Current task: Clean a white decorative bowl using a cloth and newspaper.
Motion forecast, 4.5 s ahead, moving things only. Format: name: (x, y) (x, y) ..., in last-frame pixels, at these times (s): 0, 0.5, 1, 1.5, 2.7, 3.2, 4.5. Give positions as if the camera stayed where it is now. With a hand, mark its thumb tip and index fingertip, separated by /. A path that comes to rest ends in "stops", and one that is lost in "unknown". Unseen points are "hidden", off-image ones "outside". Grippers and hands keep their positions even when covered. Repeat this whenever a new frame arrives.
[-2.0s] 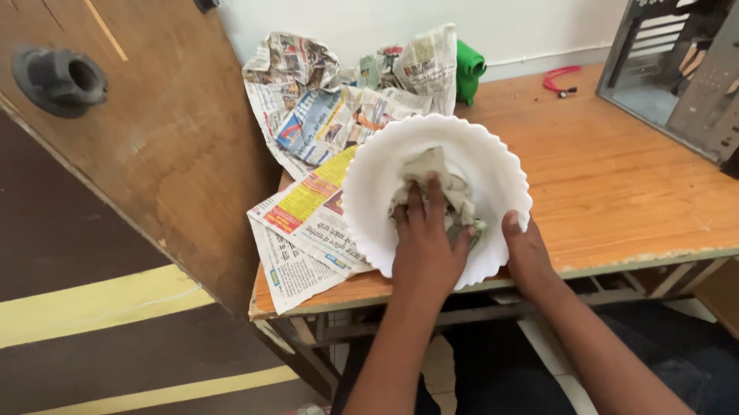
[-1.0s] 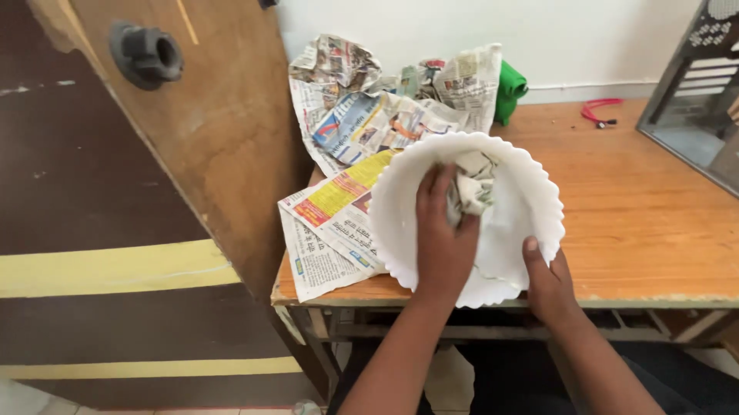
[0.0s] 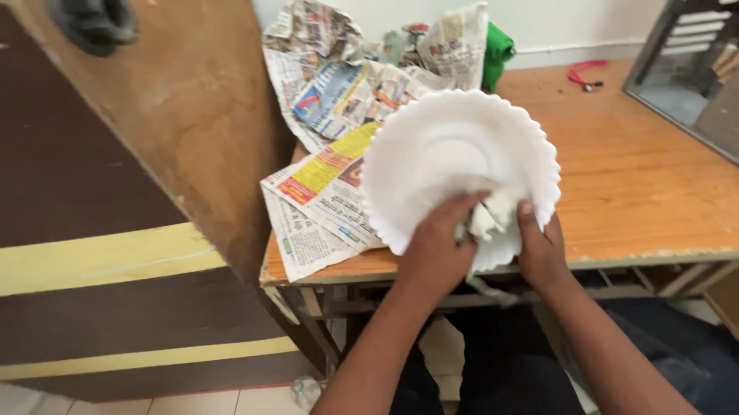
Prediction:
grey-green cloth: (491, 213) (444, 222) (487, 223) (473, 215) (496, 184) (420, 195) (465, 218)
left hand: (478, 240)/(492, 198) (437, 231)/(459, 221) (466, 240)/(482, 199) (458, 246)/(486, 194) (486, 210)/(502, 160) (425, 222)/(441, 203) (453, 237)/(469, 208)

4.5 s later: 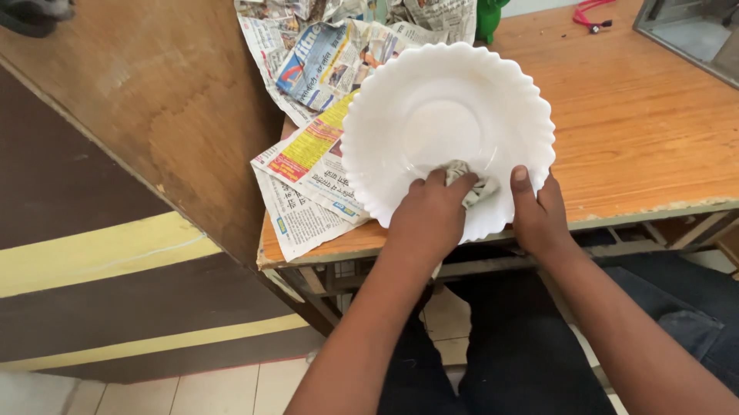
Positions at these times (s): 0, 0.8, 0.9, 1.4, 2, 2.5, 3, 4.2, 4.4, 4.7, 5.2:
white scalloped bowl: (447, 142) (443, 143) (448, 148) (423, 140) (423, 148) (427, 144) (444, 150) (453, 147) (454, 154) stops
grey-green cloth: (465, 184) (465, 182) (469, 185) (452, 180) (449, 184) (450, 179) (457, 187) (447, 173) (437, 179) stops
left hand: (453, 206)/(470, 174) (445, 218)/(488, 179) (448, 211)/(489, 181) (455, 199)/(485, 169) (455, 205)/(471, 167) (454, 204)/(469, 165) (440, 208)/(467, 184) (463, 240)/(485, 183) (525, 337)/(531, 333) unknown
right hand: (518, 169)/(502, 157) (516, 170)/(501, 159) (519, 172)/(506, 160) (509, 169)/(495, 160) (511, 172)/(497, 163) (512, 171)/(496, 165) (514, 176)/(499, 167) (528, 171)/(509, 165) (526, 174)/(512, 167) (523, 170)/(509, 164) (525, 170)/(507, 171)

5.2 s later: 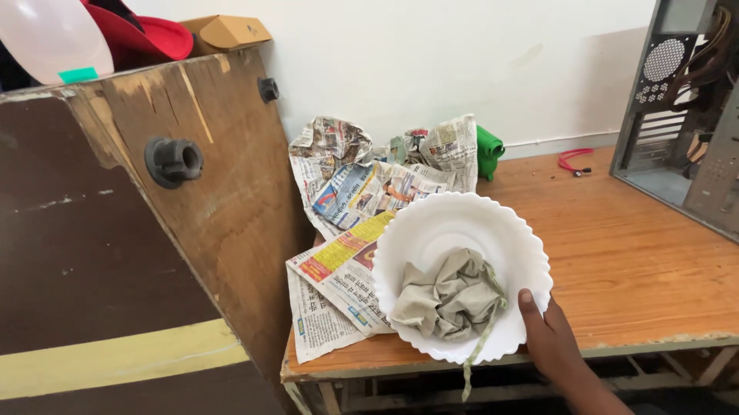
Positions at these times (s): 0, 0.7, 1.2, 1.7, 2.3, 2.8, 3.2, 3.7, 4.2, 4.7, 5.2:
white scalloped bowl: (462, 277) (460, 276) (459, 281) (470, 275) (456, 281) (475, 270) (466, 276) stops
grey-green cloth: (448, 296) (470, 285) (490, 297) (488, 314) (485, 288) (490, 301) (456, 296) (470, 260) (470, 294) (424, 275) (467, 263)
left hand: (478, 407)/(469, 349) (485, 321)/(484, 288) (492, 328)/(484, 305) (470, 336)/(498, 315) (473, 325)/(485, 296) (466, 321)/(486, 313) (447, 321)/(451, 310) (464, 300)/(459, 257) (475, 320)/(496, 277) (434, 307)/(439, 299) (466, 293)/(460, 250)

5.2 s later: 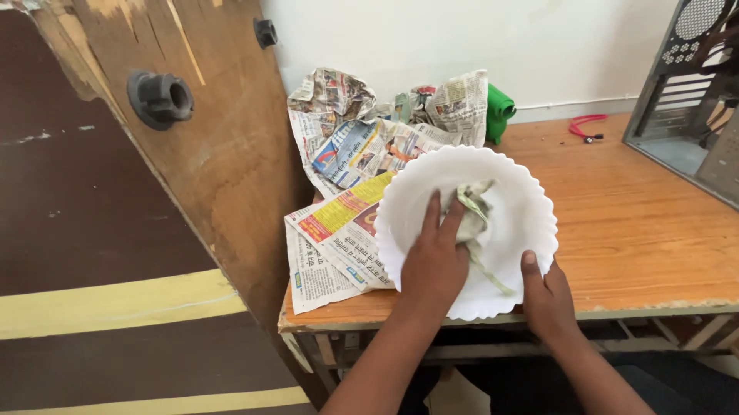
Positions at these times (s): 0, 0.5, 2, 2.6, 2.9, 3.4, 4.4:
grey-green cloth: (468, 219) (494, 248) (432, 226) (491, 223) (479, 267) (495, 256) (483, 203)
left hand: (464, 249)/(462, 205) (466, 272)/(501, 250) (433, 247)/(440, 240) (483, 241)/(492, 200) (459, 277)/(483, 270) (479, 276)/(499, 241) (485, 239)/(488, 192)

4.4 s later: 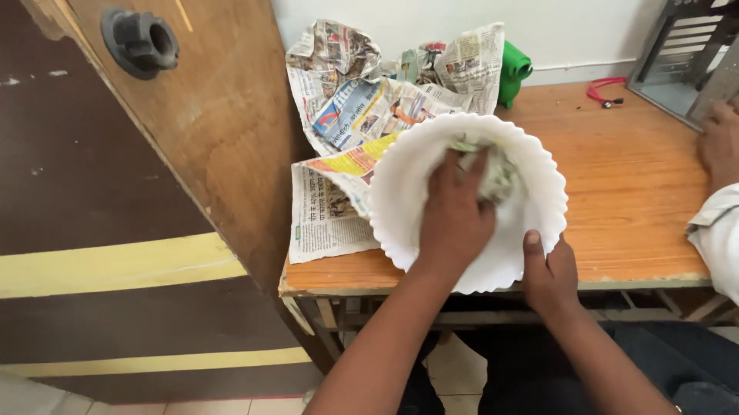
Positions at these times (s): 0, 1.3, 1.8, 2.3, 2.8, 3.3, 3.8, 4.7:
white scalloped bowl: (468, 203) (462, 205) (476, 204) (461, 214) (469, 196) (455, 192) (461, 199) (429, 183)
grey-green cloth: (490, 173) (474, 241) (458, 204) (513, 211) (487, 235) (491, 205) (460, 223) (414, 227)
left hand: (490, 211)/(495, 161) (462, 251)/(471, 235) (459, 224)/(475, 206) (500, 223)/(507, 190) (473, 255)/(475, 223) (490, 230)/(479, 211) (399, 189)/(366, 177) (389, 211)/(367, 176)
right hand: (531, 235)/(526, 221) (529, 232)/(522, 220) (540, 234)/(533, 221) (528, 241)/(520, 226) (536, 212)/(527, 209) (497, 218)/(498, 174) (485, 254)/(475, 236) (445, 257)/(415, 231)

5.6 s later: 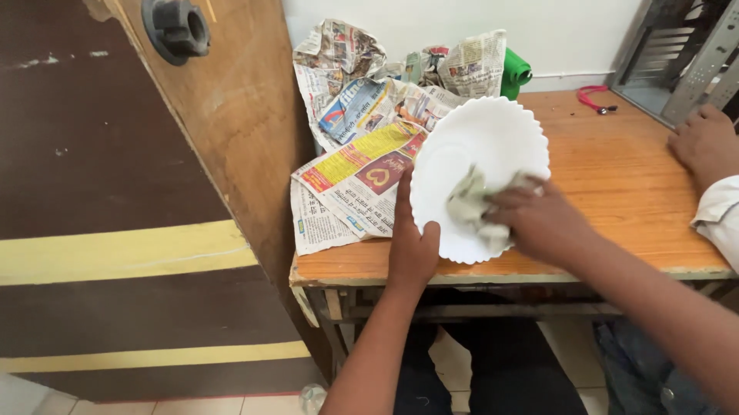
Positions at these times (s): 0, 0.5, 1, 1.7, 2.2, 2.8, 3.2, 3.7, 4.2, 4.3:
grey-green cloth: (480, 207) (477, 189) (454, 84) (545, 209) (476, 208) (478, 128) (501, 232) (446, 147) (516, 132) (506, 141)
right hand: (510, 241)/(478, 220) (501, 220)/(491, 205) (467, 135)/(443, 116) (569, 203)/(567, 189) (470, 237)/(459, 221) (479, 136)/(495, 115) (506, 236)/(498, 227) (456, 172)/(455, 154) (521, 155)/(519, 143) (504, 163)/(502, 149)

